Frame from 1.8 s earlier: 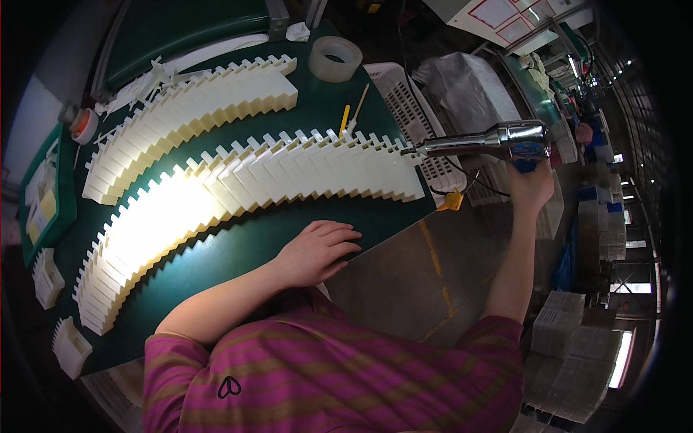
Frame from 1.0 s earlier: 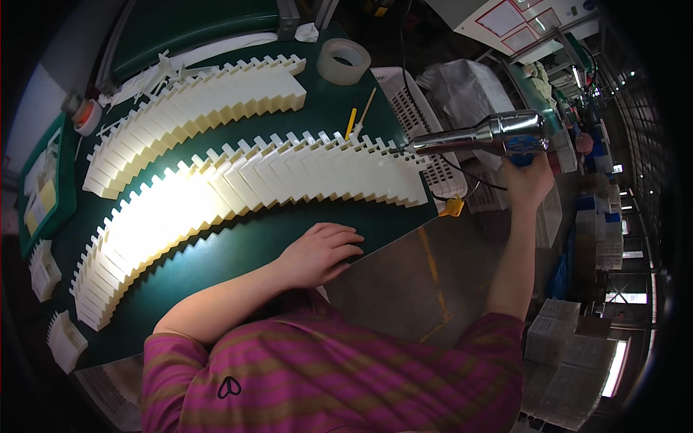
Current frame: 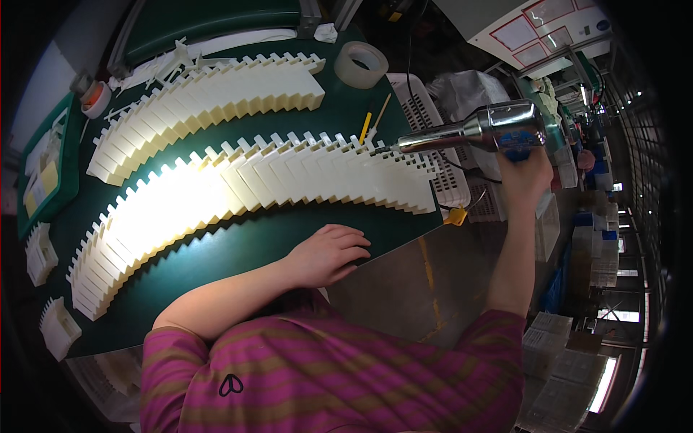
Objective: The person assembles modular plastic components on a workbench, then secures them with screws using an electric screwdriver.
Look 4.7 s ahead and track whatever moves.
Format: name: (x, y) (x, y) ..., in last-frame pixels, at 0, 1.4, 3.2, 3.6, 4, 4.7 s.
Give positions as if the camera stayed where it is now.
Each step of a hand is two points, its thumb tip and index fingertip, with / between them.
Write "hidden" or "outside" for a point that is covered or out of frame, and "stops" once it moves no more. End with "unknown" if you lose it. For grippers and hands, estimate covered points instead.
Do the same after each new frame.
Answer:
chrome gun-shaped electric tool with blue handle: (484, 129) (452, 108) (408, 93) (392, 84) (376, 79) (346, 74)
right hand: (499, 147)/(518, 140) (468, 120)/(486, 105) (432, 97)/(446, 81) (410, 89)/(429, 70) (402, 83)/(407, 60) (373, 73)/(375, 53)

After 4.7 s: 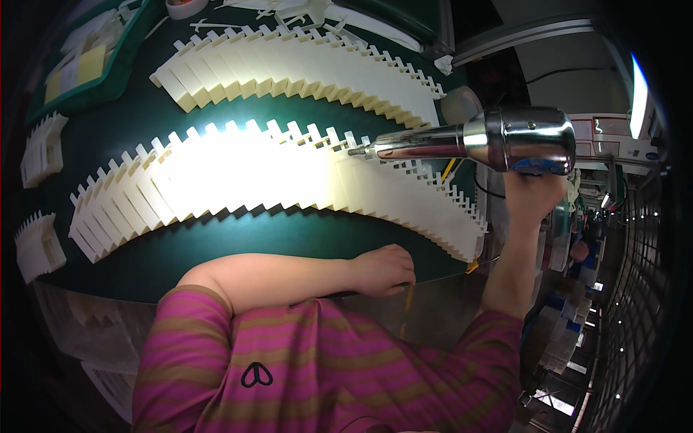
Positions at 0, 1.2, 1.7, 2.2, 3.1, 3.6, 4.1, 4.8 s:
chrome gun-shaped electric tool with blue handle: (488, 141) (466, 112) (452, 98) (434, 86) (392, 61) (356, 54) (334, 50) (295, 49)
left hand: (399, 291)/(410, 284) (404, 290)/(413, 283) (405, 288)/(414, 283) (407, 288)/(414, 284) (410, 286)/(417, 282) (319, 287)/(330, 280) (318, 292)/(325, 290) (321, 292)/(327, 288)
right hand: (507, 153)/(522, 144) (483, 117)/(501, 110) (481, 108)/(479, 97) (472, 94)/(463, 85) (423, 61)/(446, 43) (400, 49)/(409, 31) (365, 40)/(378, 12) (324, 22)/(342, 13)

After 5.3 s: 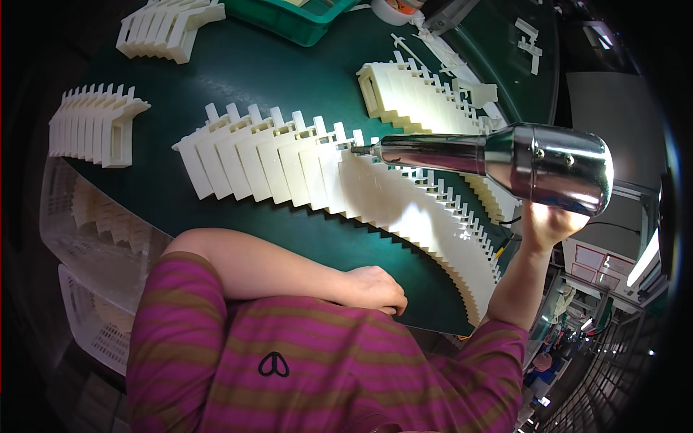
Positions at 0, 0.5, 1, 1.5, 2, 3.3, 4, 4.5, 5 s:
chrome gun-shaped electric tool with blue handle: (506, 159) (496, 147) (487, 134) (476, 120) (461, 106) (423, 70) outside outside outside
right hand: (524, 173)/(544, 166) (539, 186)/(575, 150) (581, 187)/(577, 131) (591, 160)/(571, 102) (586, 147)/(558, 88) (567, 76)/(512, 30) outside outside outside

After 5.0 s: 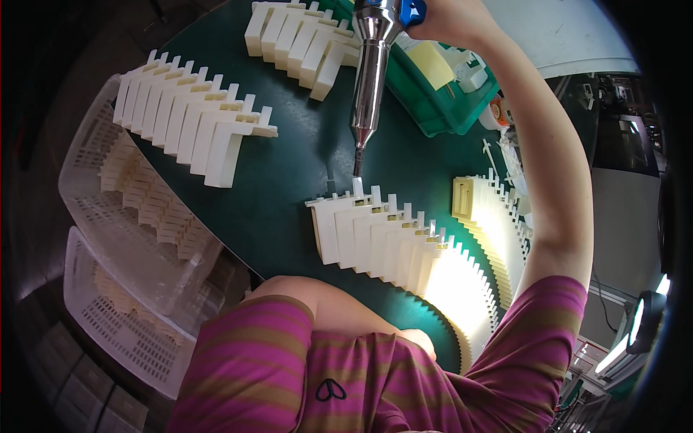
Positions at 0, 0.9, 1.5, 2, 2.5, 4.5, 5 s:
chrome gun-shaped electric tool with blue handle: (376, 35) (391, 44) (410, 53) (421, 57) (437, 66) (471, 98) (479, 104)
right hand: (419, 29)/(421, 14) (434, 41)/(436, 26) (449, 48)/(450, 31) (461, 55)/(462, 36) (478, 63)/(480, 43) (507, 93)/(505, 56) (515, 102)/(514, 65)

